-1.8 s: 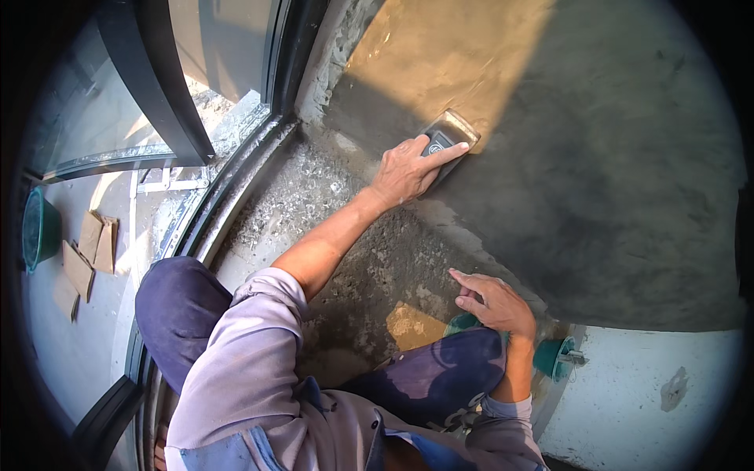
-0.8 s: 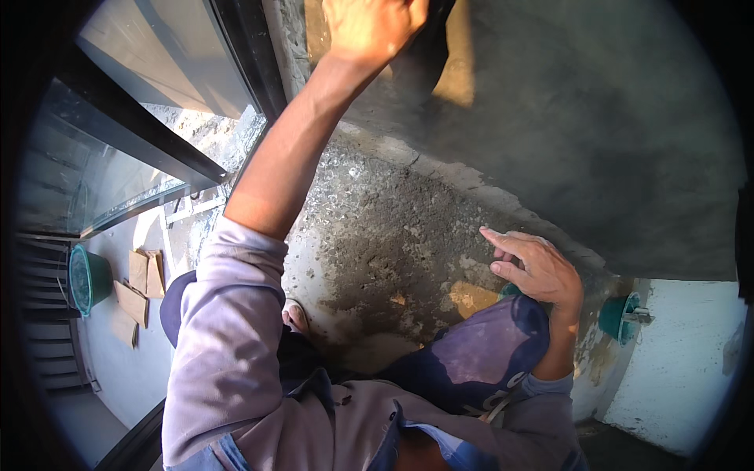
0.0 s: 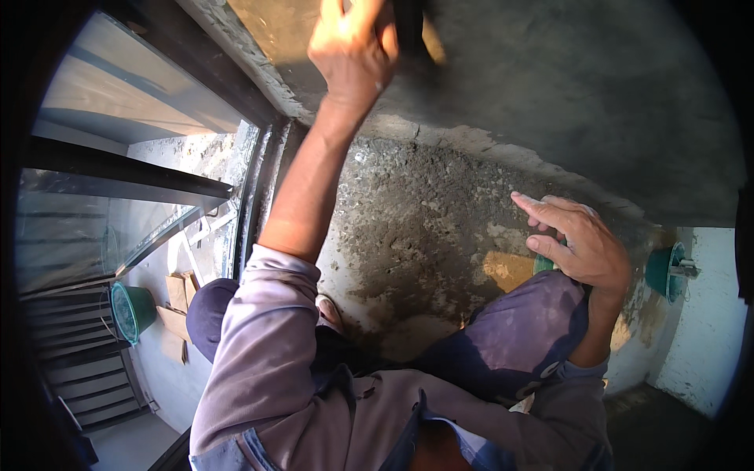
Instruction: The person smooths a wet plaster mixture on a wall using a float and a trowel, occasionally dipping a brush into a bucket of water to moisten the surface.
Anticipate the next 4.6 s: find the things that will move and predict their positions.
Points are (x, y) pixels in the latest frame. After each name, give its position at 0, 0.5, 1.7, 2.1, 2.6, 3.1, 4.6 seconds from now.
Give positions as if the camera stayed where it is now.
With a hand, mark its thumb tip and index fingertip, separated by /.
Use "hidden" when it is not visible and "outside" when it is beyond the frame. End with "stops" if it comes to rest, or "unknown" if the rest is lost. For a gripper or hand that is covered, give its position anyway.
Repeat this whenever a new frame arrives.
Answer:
dark rectangular plastering float: (406, 24) outside (310, 45) outside (336, 50) hidden hidden
left hand: outside outside (322, 56)/(311, 25) (317, 11)/outside (344, 66)/(338, 36) unknown
right hand: (532, 246)/(515, 195) (517, 256)/(504, 206) (486, 227)/(468, 188) (482, 214)/(467, 178) (479, 214)/(469, 181) (469, 210)/(455, 178) (456, 205)/(439, 172)

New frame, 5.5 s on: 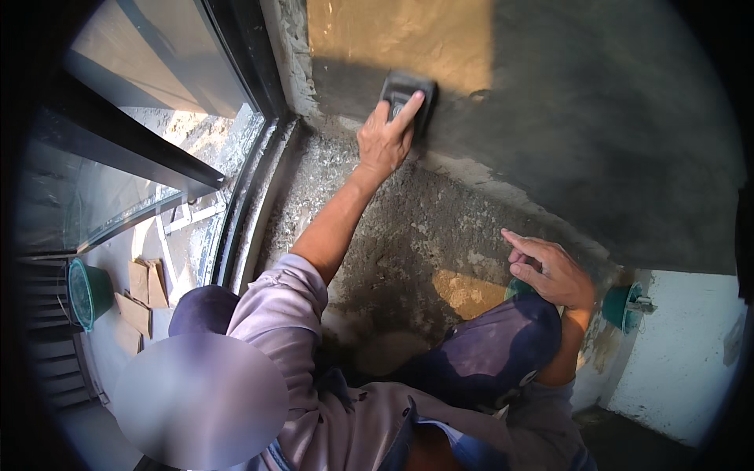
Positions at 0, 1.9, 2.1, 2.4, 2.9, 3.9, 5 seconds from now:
dark rectangular plastering float: (406, 104) (589, 325) (622, 279) (515, 110) (440, 50) (470, 115) (412, 103)
right hand: (513, 272)/(504, 231) (595, 335)/(592, 315) (628, 294)/(621, 255) (558, 160)/(543, 98) (460, 86)/(406, 64) (465, 136)/(427, 121) (415, 119)/(378, 103)

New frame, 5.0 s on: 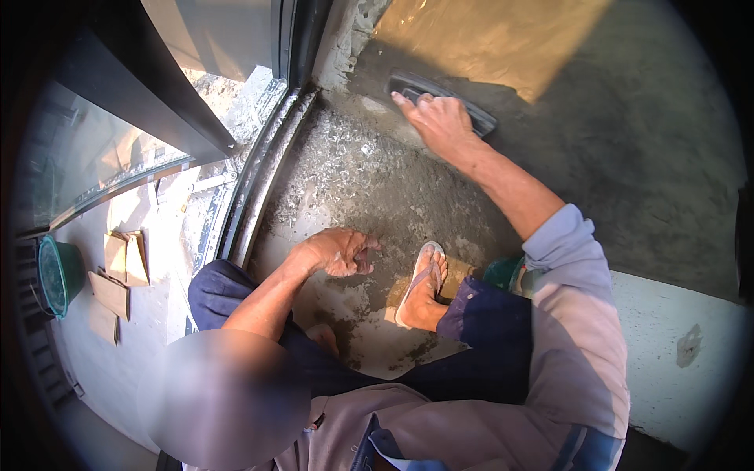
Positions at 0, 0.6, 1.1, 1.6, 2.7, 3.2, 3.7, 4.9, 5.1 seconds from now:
dark rectangular plastering float: (442, 102) (417, 116) (550, 294) (483, 296) (476, 145) (488, 140) (502, 127) (465, 134) (441, 118)
left hand: (364, 271)/(370, 247) (349, 273)/(356, 252) (326, 189)/(327, 169) (250, 230)/(246, 202) (312, 227)/(308, 209) (309, 229)/(309, 205) (313, 231)/(313, 204) (443, 122)/(414, 118) (413, 105)/(391, 102)
right hand: (441, 118)/(409, 95) (425, 135)/(396, 116) (553, 290)/(552, 267) (507, 298)/(509, 296) (464, 144)/(451, 126) (481, 143)/(465, 123) (497, 143)/(480, 118) (468, 207)/(471, 183) (481, 214)/(477, 197)

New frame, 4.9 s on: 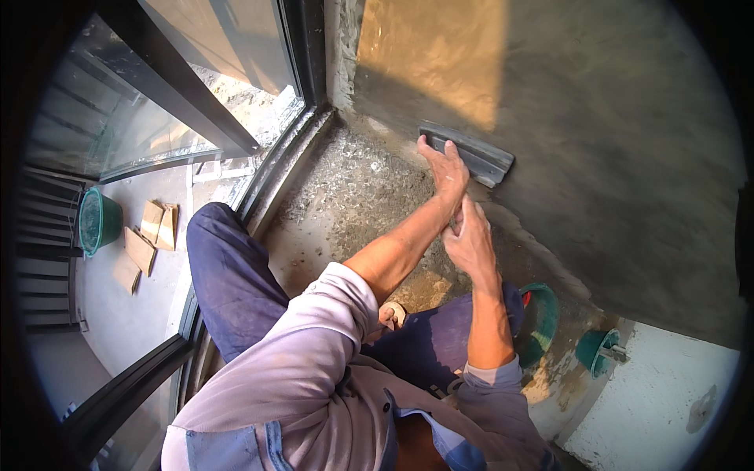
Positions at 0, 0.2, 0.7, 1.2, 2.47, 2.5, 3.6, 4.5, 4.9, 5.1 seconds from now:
dark rectangular plastering float: (468, 154) (445, 138) (457, 150) (504, 196) (463, 224) (464, 230) (463, 201) (268, 192) (296, 190) (282, 184)
pointed trowel with wooden handle: (499, 412) (499, 412) (499, 412) (499, 412) (499, 412) (499, 412) (499, 412) (499, 412) (499, 412) (477, 421)
left hand: (444, 141)/(420, 137) (416, 124)/(399, 122) (433, 134)/(416, 129) (479, 171)/(464, 155) (435, 172)/(432, 146) (434, 172)/(432, 146) (446, 173)/(445, 151) (275, 198)/(285, 176) (291, 186)/(302, 181) (277, 177)/(291, 173)
right hand: (455, 222)/(462, 199) (468, 231)/(469, 215) (425, 282)/(430, 280) (409, 316)/(411, 315) (397, 321)/(402, 315) (398, 321)/(403, 315) (399, 320)/(400, 315) (496, 382)/(515, 366) (504, 415)/(515, 409) (483, 430)/(499, 420)

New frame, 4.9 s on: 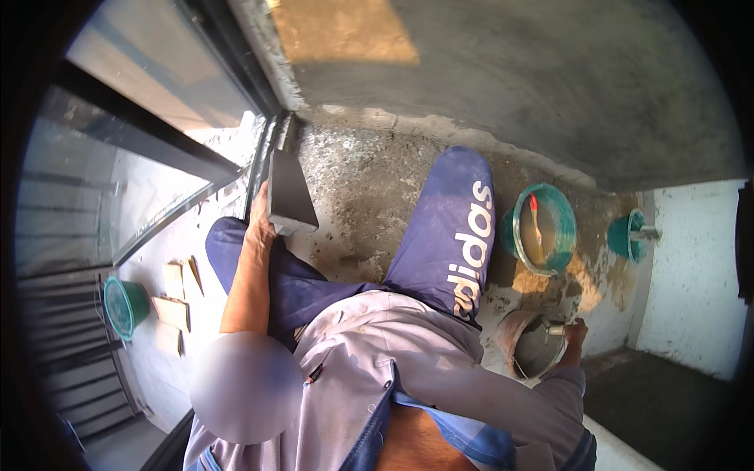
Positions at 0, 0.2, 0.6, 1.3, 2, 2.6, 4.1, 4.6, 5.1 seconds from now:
dark rectangular plastering float: (290, 193) (276, 191) (279, 170) (276, 178) (278, 175) (313, 185) (285, 165) (287, 174) (294, 169)
pointed trowel with wooden handle: (551, 331) (544, 343) (555, 388) (544, 364) (423, 77) (349, 174) (403, 140) (407, 121) (409, 122)
left hand: (284, 191)/(292, 183) (268, 187)/(279, 179) (272, 171)/(282, 162) (269, 173)/(278, 164) (278, 163)/(287, 153) (298, 161)/(308, 150) (273, 165)/(283, 160) (276, 168)/(283, 163) (281, 165)/(288, 156)
right hand: (569, 332)/(577, 323) (553, 352)/(565, 337) (557, 370)/(556, 382) (543, 365)/(552, 361) (439, 144)/(446, 130) (397, 184)/(366, 217) (418, 168)/(425, 158) (417, 139)/(424, 133) (423, 137)/(432, 132)

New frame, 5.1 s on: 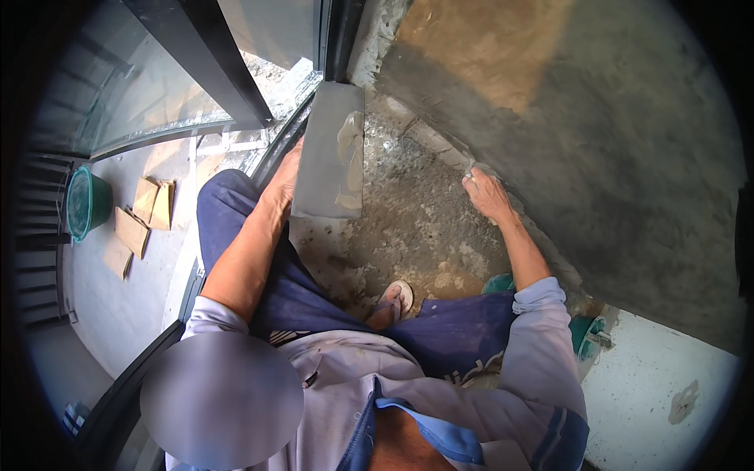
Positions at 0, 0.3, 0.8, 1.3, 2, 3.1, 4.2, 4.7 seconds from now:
dark rectangular plastering float: (330, 151) (332, 151) (338, 153) (337, 183) (332, 158) (336, 142) (347, 137) (347, 133)
pointed trowel with wooden handle: (457, 153) (482, 144) (403, 200) (413, 164) (455, 152) (437, 131) (466, 144) (459, 127)
left hand: (319, 140)/(328, 132) (324, 141)/(333, 129) (331, 146)/(339, 124) (335, 158)/(349, 142) (325, 141)/(333, 124) (323, 126)/(334, 106) stops
right hand: (467, 180)/(475, 177) (485, 184)/(494, 181) (442, 222)/(445, 210) (439, 195)/(446, 186) (460, 181)/(468, 180) (459, 164)/(469, 164) (483, 173)/(493, 172) (473, 159)/(484, 159)

